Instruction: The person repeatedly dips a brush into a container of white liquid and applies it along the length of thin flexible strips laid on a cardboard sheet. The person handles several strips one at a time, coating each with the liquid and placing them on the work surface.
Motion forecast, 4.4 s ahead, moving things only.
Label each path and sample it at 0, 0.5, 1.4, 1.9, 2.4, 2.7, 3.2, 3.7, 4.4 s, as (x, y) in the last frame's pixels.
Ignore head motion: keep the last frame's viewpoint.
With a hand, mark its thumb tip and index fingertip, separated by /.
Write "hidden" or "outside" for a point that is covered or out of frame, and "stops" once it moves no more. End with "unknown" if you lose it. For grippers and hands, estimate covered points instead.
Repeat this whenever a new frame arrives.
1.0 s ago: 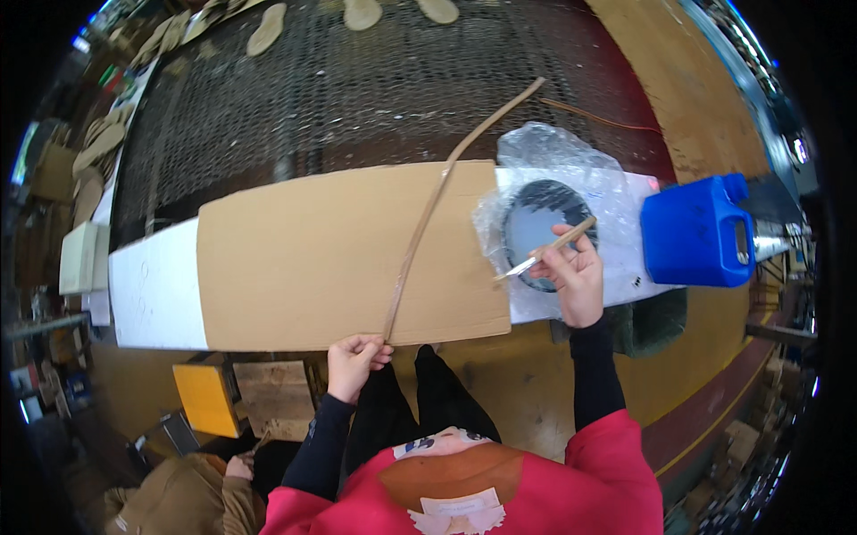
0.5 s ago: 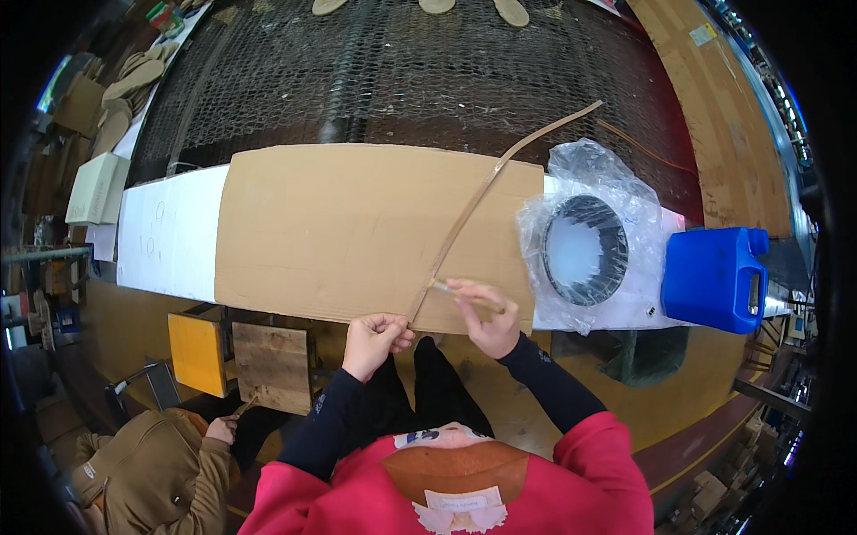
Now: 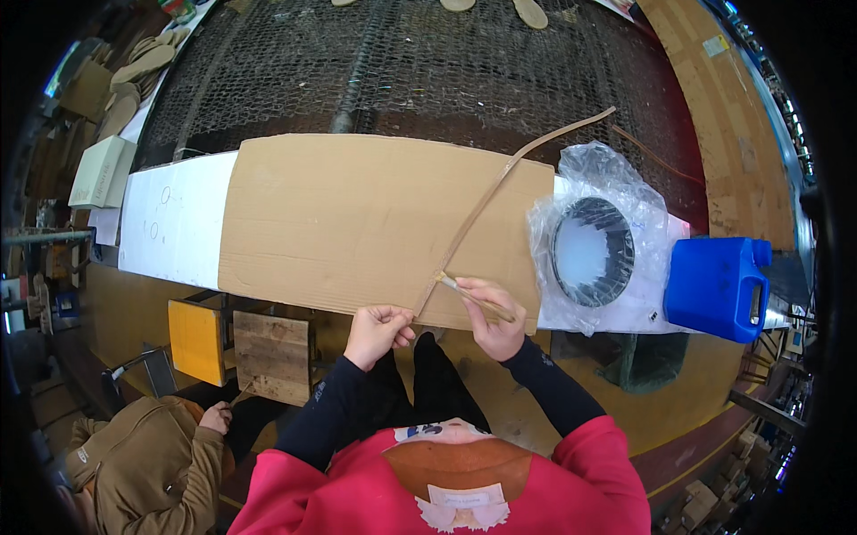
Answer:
long thin tan strip: (489, 197) (490, 196) (491, 199) (497, 178) (476, 124) outside outside (548, 89) (529, 90)
wooden-handled brush: (474, 297) (473, 292) (444, 342) (464, 352) (575, 340) (605, 366) (602, 414) (589, 400) (554, 405)
left hand: (409, 313)/(413, 318) (409, 314)/(412, 319) (390, 309)/(408, 317) (403, 302)/(406, 307) (242, 34)/(269, 37) unknown
right hand: (465, 306)/(470, 297) (465, 299)/(468, 288) (438, 347)/(440, 340) (460, 357)/(460, 349) (565, 346)/(586, 334) (596, 367)/(617, 365) (595, 414)/(615, 419) (580, 401)/(601, 405) (558, 411)/(564, 409)

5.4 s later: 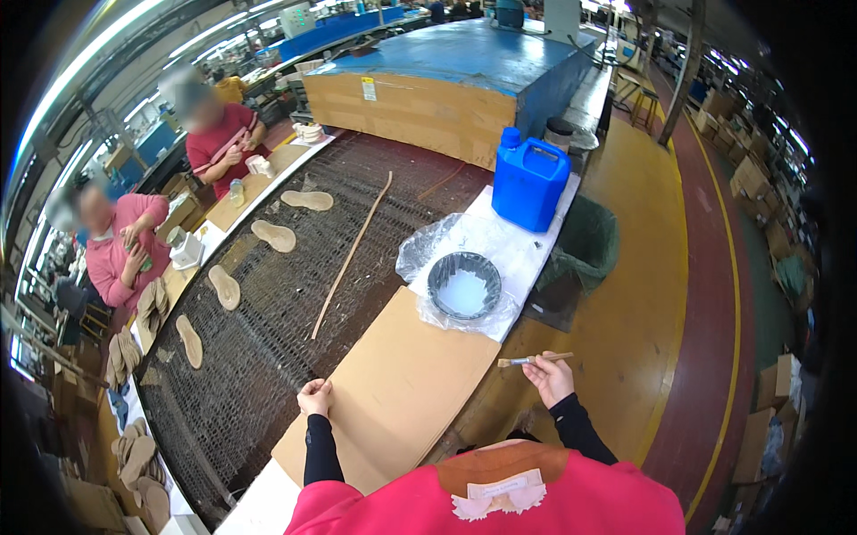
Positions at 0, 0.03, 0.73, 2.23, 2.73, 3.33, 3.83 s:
wooden-handled brush: (536, 358) (535, 358) (511, 318) (493, 282) (489, 277) (489, 273) (493, 269)
left hand: (327, 383)/(323, 381) (326, 383)/(321, 382) (365, 428)/(355, 423) (441, 420)/(421, 419) (443, 418)/(424, 417) (448, 412)/(430, 410) (467, 434)/(469, 435)
right hand: (540, 359)/(543, 355) (540, 358)/(543, 353) (525, 318)/(520, 320) (495, 275)/(493, 276) (493, 270)/(490, 273) (494, 267)/(490, 272) (516, 267)/(510, 281)

